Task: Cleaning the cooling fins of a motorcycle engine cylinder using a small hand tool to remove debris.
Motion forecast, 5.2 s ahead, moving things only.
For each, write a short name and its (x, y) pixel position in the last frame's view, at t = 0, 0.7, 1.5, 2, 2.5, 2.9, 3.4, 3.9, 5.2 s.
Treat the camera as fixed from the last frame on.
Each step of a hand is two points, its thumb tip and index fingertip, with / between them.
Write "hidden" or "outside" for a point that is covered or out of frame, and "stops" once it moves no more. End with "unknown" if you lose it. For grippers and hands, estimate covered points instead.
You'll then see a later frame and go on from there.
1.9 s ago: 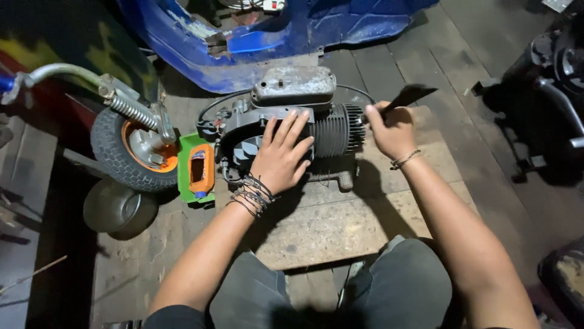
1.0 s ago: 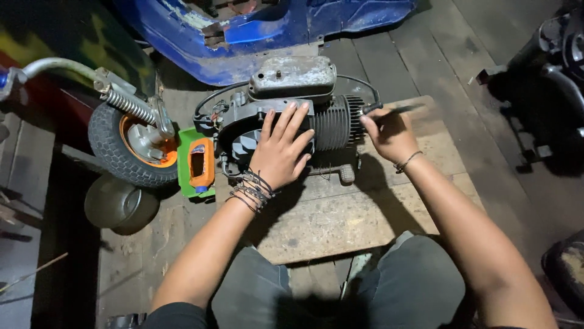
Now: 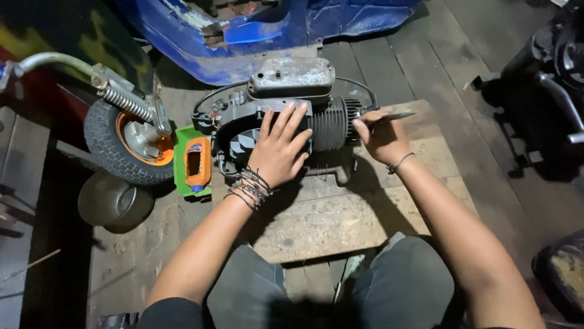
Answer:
black flat-handled pointed tool: (387, 119) (386, 128) (387, 134) (381, 133) (381, 135) (383, 133) (385, 131) (383, 122) (389, 118)
right hand: (357, 122)/(361, 125) (355, 124)/(358, 132) (358, 130)/(362, 135) (358, 131)/(364, 137) (357, 135)/(361, 135) (350, 130)/(361, 137) (353, 133)/(357, 131) (357, 129)/(364, 130) (359, 127)/(362, 129)

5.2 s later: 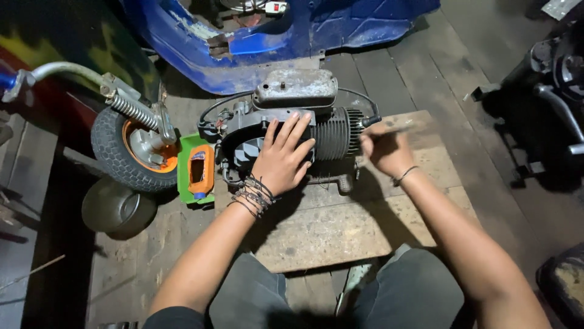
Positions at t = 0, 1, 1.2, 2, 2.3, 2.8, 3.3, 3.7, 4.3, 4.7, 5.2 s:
black flat-handled pointed tool: (390, 132) (404, 123) (422, 123) (394, 149) (389, 147) (391, 147) (407, 136) (409, 136) (384, 139) (410, 124) (389, 116)
right hand: (361, 139)/(364, 142) (371, 135)/(372, 135) (381, 133)/(383, 135) (368, 147)/(366, 151) (363, 145)/(364, 149) (361, 144)/(364, 148) (377, 143)/(379, 153) (378, 134)/(377, 137) (359, 140)/(356, 141) (370, 133)/(370, 139) (369, 134)/(370, 138)

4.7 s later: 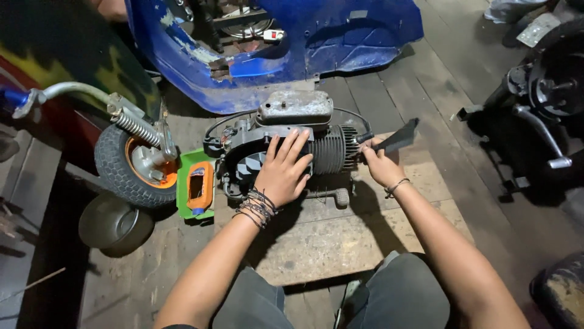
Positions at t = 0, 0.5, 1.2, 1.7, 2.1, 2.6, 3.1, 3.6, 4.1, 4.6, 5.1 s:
black flat-handled pointed tool: (398, 140) (379, 133) (422, 138) (373, 151) (371, 150) (380, 146) (401, 134) (414, 144) (386, 161) (385, 153) (386, 152)
right hand: (362, 149)/(362, 154) (360, 149)/(362, 153) (382, 145)/(384, 151) (350, 151)/(354, 152) (350, 155)/(353, 157) (357, 152)/(361, 156) (367, 146)/(369, 149) (378, 142)/(376, 146) (357, 151)/(358, 154) stops

